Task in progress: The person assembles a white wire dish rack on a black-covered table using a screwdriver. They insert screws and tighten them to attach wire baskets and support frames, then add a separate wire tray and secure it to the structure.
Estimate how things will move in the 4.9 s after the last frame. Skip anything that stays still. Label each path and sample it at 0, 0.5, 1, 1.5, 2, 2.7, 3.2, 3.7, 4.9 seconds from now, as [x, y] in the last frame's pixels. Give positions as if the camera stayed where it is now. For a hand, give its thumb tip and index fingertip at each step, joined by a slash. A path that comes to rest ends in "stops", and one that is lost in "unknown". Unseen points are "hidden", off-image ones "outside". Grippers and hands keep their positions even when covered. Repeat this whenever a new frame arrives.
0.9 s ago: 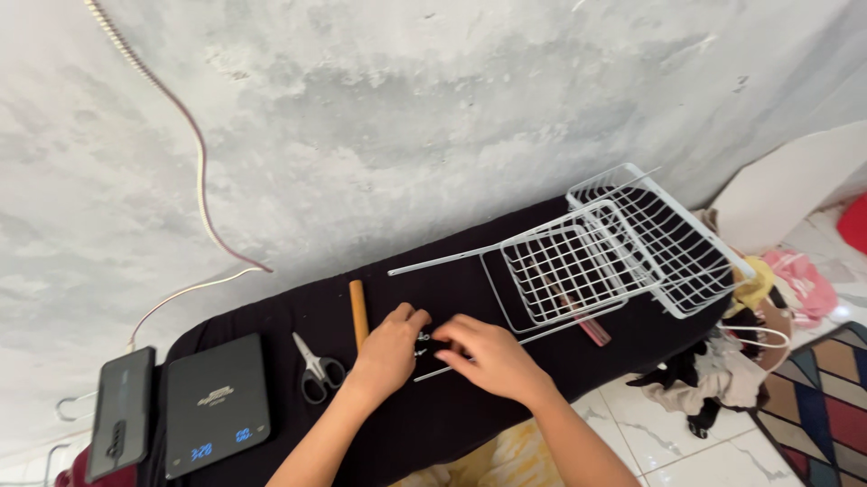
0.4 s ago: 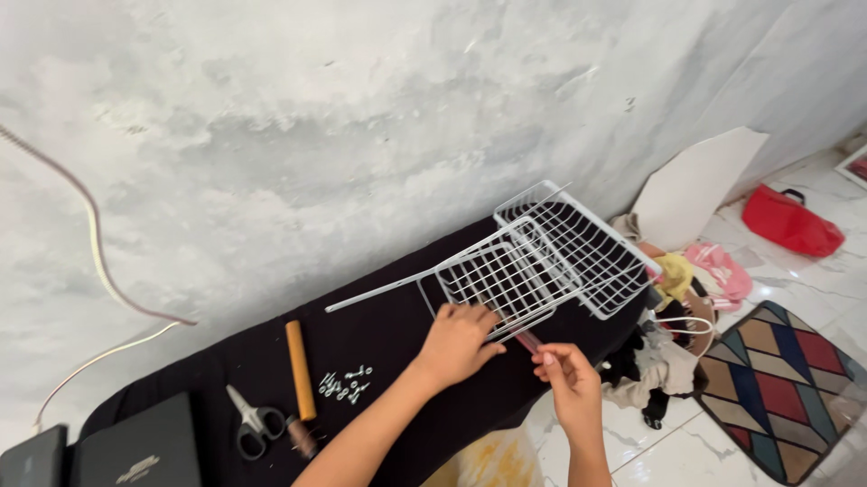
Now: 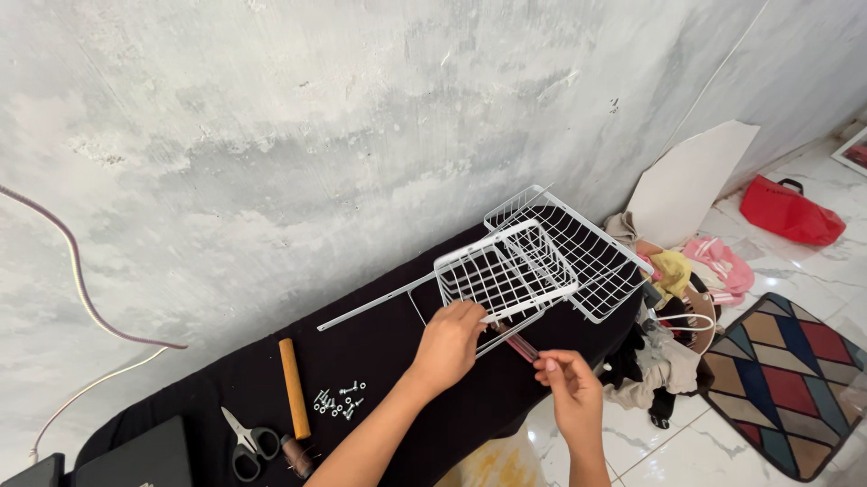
small white wire basket: [505, 275] [559, 269] [705, 262] [715, 276] [594, 251] [567, 255] [535, 286] stops
large white wire basket: [574, 253] [574, 253] [574, 253] [574, 253] [574, 253] [559, 258] [532, 289] stops
white U-shaped metal frame: [423, 318] [423, 318] [423, 318] [430, 332] [412, 309] [405, 315] [405, 317] [474, 356] [456, 349]
white U-shaped metal frame: [519, 266] [519, 266] [519, 266] [537, 263] [486, 156] [452, 157] [439, 155] [466, 169] [567, 167]
left hand: [482, 327]/[480, 322] [505, 315]/[514, 306] [468, 274]/[463, 256] [451, 245]/[459, 241] [390, 192]/[393, 195] [370, 208]/[378, 221] [366, 212]/[375, 229] [420, 253]/[430, 266] [382, 254]/[403, 241]
right hand: [549, 358]/[543, 353] [579, 326]/[588, 322] [727, 286]/[736, 291] [740, 293]/[747, 299] [583, 274]/[595, 282] [548, 294]/[555, 284] [504, 357]/[508, 336] [536, 378]/[540, 366] [612, 268]/[615, 269]

